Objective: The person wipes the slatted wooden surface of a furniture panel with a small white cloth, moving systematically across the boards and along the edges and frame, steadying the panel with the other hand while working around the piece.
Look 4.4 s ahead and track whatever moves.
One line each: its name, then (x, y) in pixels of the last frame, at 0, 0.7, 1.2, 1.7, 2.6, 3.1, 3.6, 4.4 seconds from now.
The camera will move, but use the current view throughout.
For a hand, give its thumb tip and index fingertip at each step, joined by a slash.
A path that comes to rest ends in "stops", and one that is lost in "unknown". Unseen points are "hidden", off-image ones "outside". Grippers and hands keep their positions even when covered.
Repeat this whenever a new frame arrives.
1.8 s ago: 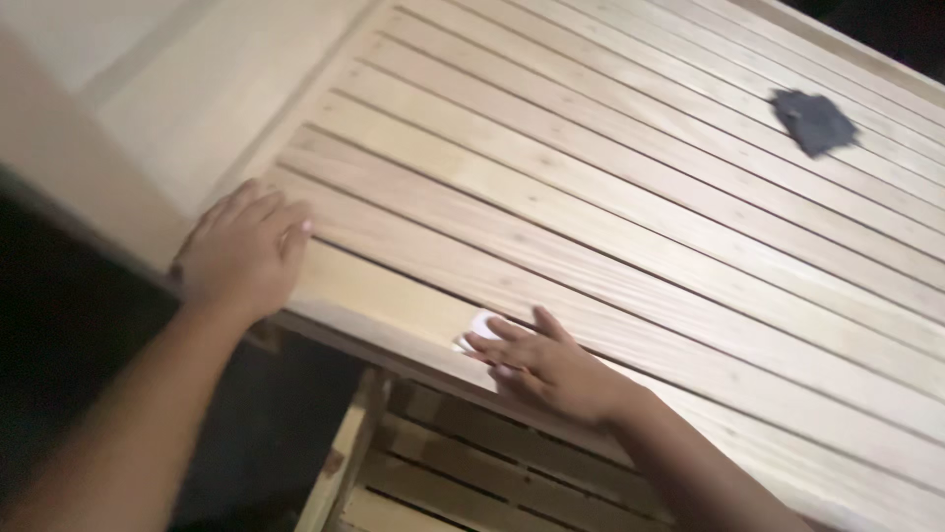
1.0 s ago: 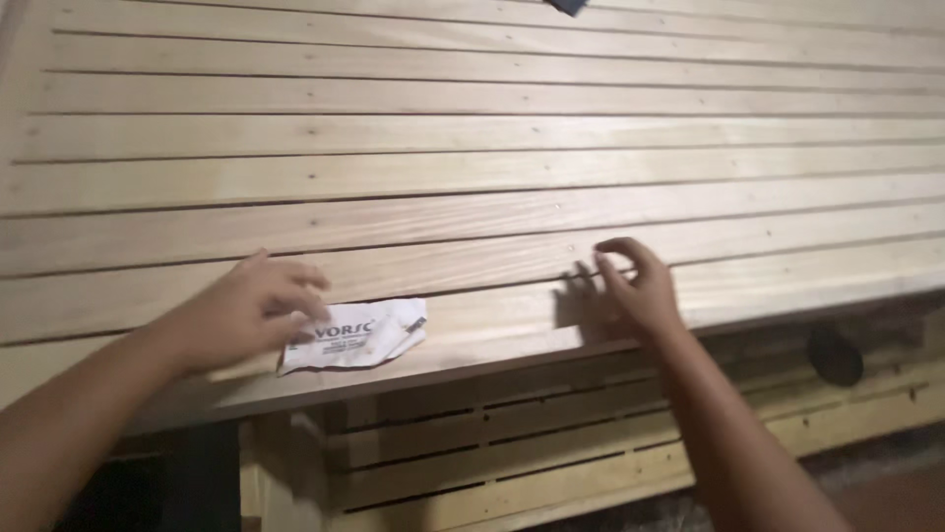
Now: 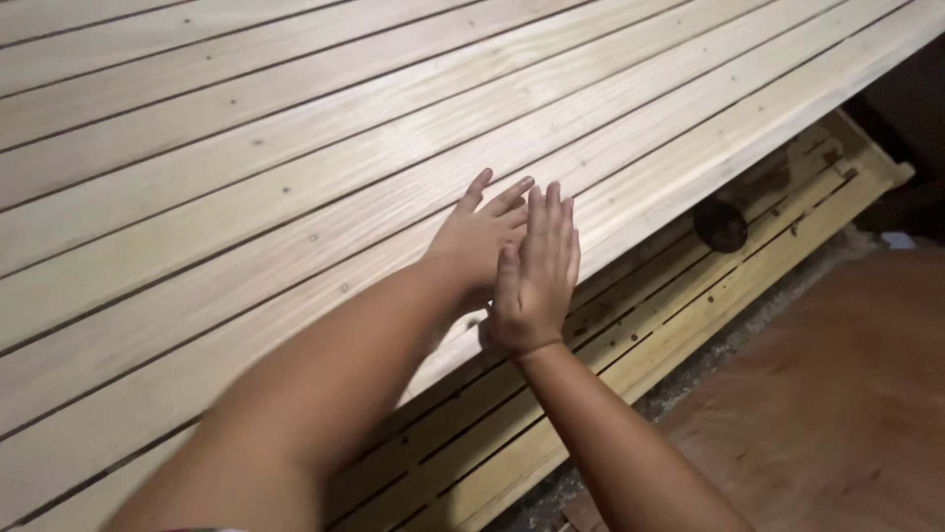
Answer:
small white printed sheet (cloth or sandpaper): (125, 488) outside (476, 200) (58, 425) (164, 280) (143, 221) (43, 154) (268, 78)
left hand: (521, 277)/(557, 221) outside/(48, 476) (489, 233)/(503, 195) (42, 463)/(55, 395) (176, 321)/(192, 267) (261, 216)/(205, 160) (96, 176)/(99, 168) (272, 103)/(274, 63)
right hand: (507, 246)/(537, 188) (500, 224)/(541, 176) (490, 236)/(516, 194) (451, 210)/(484, 173) (386, 198)/(408, 156) (363, 189)/(414, 147) (375, 190)/(425, 149) (383, 199)/(429, 156)

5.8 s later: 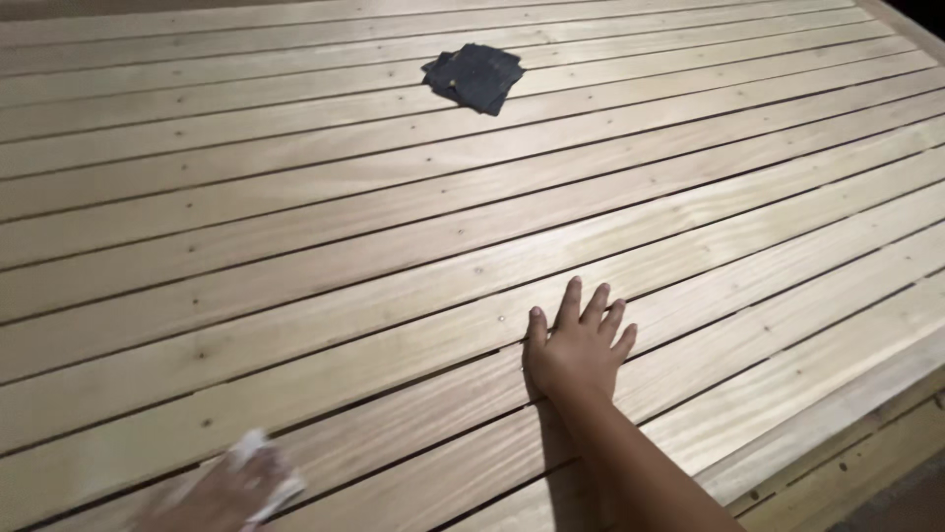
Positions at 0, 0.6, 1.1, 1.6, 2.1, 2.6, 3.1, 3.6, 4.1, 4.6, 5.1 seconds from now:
small white printed sheet (cloth or sandpaper): (260, 473) (463, 229) (111, 316) (473, 224) (92, 325) (488, 224) (121, 344) (267, 329) (368, 296) (255, 291) (271, 333)
left hand: (278, 482)/(294, 415) (475, 248)/(481, 214) (133, 331)/(128, 285) (478, 247)/(488, 218) (118, 342)/(128, 302) (502, 243)/(512, 225) (130, 355)/(146, 328) (333, 338)/(338, 289) (396, 320)/(413, 282) (271, 322)/(247, 289) (270, 354)/(283, 324)

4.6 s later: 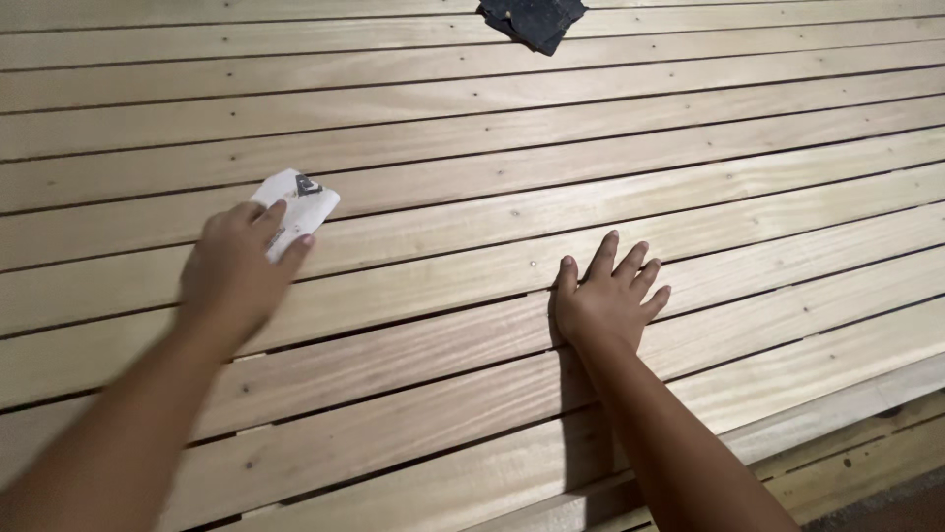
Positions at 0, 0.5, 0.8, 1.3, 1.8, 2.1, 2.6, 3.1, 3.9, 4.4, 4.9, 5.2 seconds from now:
small white printed sheet (cloth or sandpaper): (289, 211) (302, 254) (333, 251) (519, 221) (133, 296) (424, 269) (349, 291) (332, 341) (450, 374) (628, 330) (643, 333) (463, 375)
left hand: (303, 243)/(282, 208) (301, 273)/(314, 248) (336, 272)/(326, 232) (506, 245)/(501, 211) (140, 309)/(141, 265) (432, 296)/(445, 248) (336, 314)/(349, 281) (342, 377)/(363, 319) (441, 387)/(464, 367) (643, 357)/(670, 331) (650, 356)/(677, 330) (482, 397)/(510, 358)
right hand: (567, 262)/(619, 234) (567, 262)/(618, 234) (566, 264)/(619, 235) (566, 265)/(618, 237) (563, 261)/(615, 233) (568, 262)/(615, 235) (577, 255)/(609, 231) (690, 299)/(693, 273) (724, 325)/(749, 295) (741, 333)/(774, 302) (758, 338)/(792, 305) (758, 334)/(791, 300)

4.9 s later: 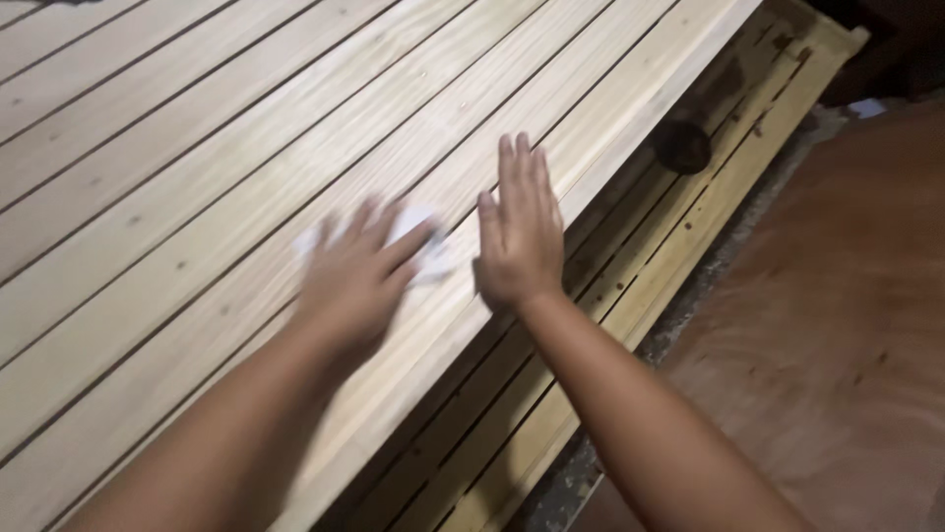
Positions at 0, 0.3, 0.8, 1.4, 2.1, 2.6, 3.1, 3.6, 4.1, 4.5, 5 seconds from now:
small white printed sheet (cloth or sandpaper): (396, 248) (221, 409) (497, 134) (481, 145) (344, 327) (342, 377) (360, 353) (376, 333) (382, 257) (480, 126) (197, 391)
left hand: (412, 266)/(430, 224) (259, 414)/(278, 355) (533, 174)/(538, 123) (460, 218)/(469, 156) (380, 377)/(412, 340) (329, 446)/(369, 392) (570, 184)/(587, 132) (377, 362)/(399, 307) (387, 277)/(398, 229) (482, 145)/(490, 110) (209, 405)/(210, 343)
right hand: (485, 192)/(506, 139) (483, 188)/(503, 134) (480, 201)/(501, 142) (482, 191)/(514, 131) (481, 187)/(508, 130) (538, 154)/(562, 113) (558, 173)/(580, 135) (546, 159)/(574, 125) (533, 164)/(561, 135) (517, 174)/(533, 149) (526, 162)/(541, 141)

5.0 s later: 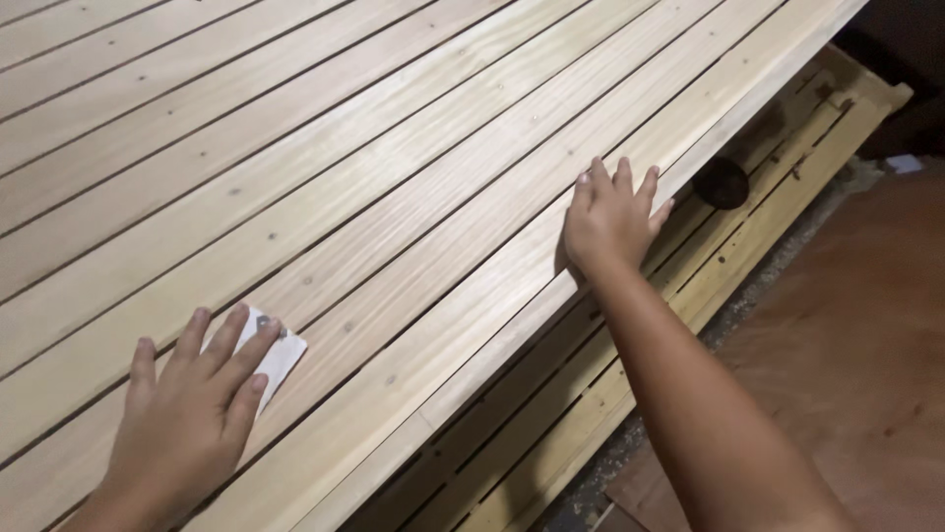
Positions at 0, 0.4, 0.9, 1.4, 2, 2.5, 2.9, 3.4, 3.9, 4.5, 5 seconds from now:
small white printed sheet (cloth or sandpaper): (260, 358) (506, 146) (413, 184) (286, 214) (370, 127) (273, 146) (396, 36) (102, 176) (413, 22) (210, 301) (183, 172)
left hand: (270, 372)/(275, 315) (524, 160)/(508, 117) (429, 199)/(417, 163) (314, 227)/(284, 202) (383, 148)/(373, 114) (287, 164)/(255, 132) (404, 54)/(390, 25) (136, 176)/(98, 154) (412, 34)/(408, 6) (225, 317)/(191, 280) (204, 154)/(172, 120)
right hand: (582, 178)/(595, 160) (564, 200)/(587, 165) (519, 190)/(526, 126) (486, 112)/(506, 81) (497, 118)/(510, 82) (460, 108)/(475, 66) stops

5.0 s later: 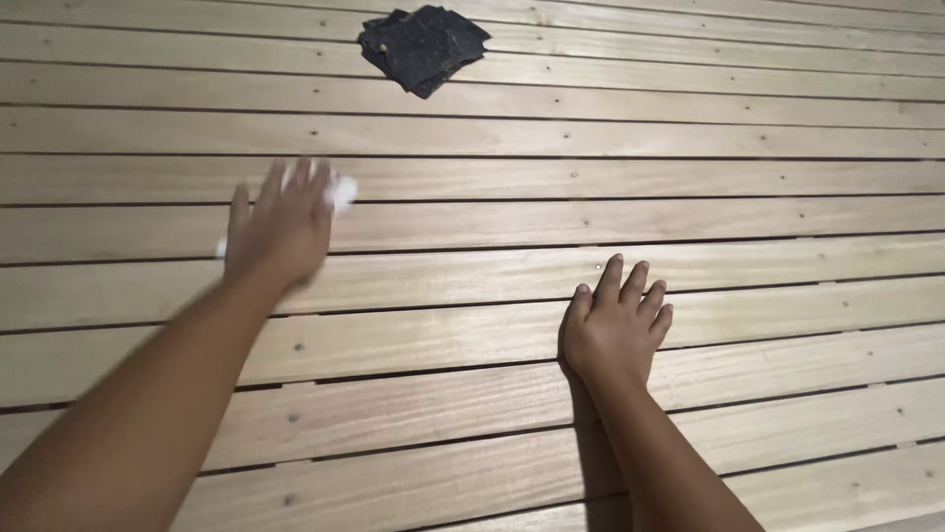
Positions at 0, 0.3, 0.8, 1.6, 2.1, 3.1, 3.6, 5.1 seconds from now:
small white printed sheet (cloth or sandpaper): (301, 207) (301, 218) (295, 315) (357, 442) outside (794, 413) (591, 460) (623, 492)
left hand: (327, 203)/(324, 161) (339, 213)/(340, 173) (333, 314)/(341, 258) (398, 466)/(434, 415) outside (858, 428)/(881, 388) (582, 482)/(596, 393) (627, 509)/(668, 485)
right hand: (584, 290)/(622, 258) (583, 287)/(621, 255) (584, 285)/(622, 255) (564, 315)/(590, 284) (629, 444)/(647, 405) (920, 407)/(925, 371) (883, 388)/(899, 366) (907, 401)/(909, 374)

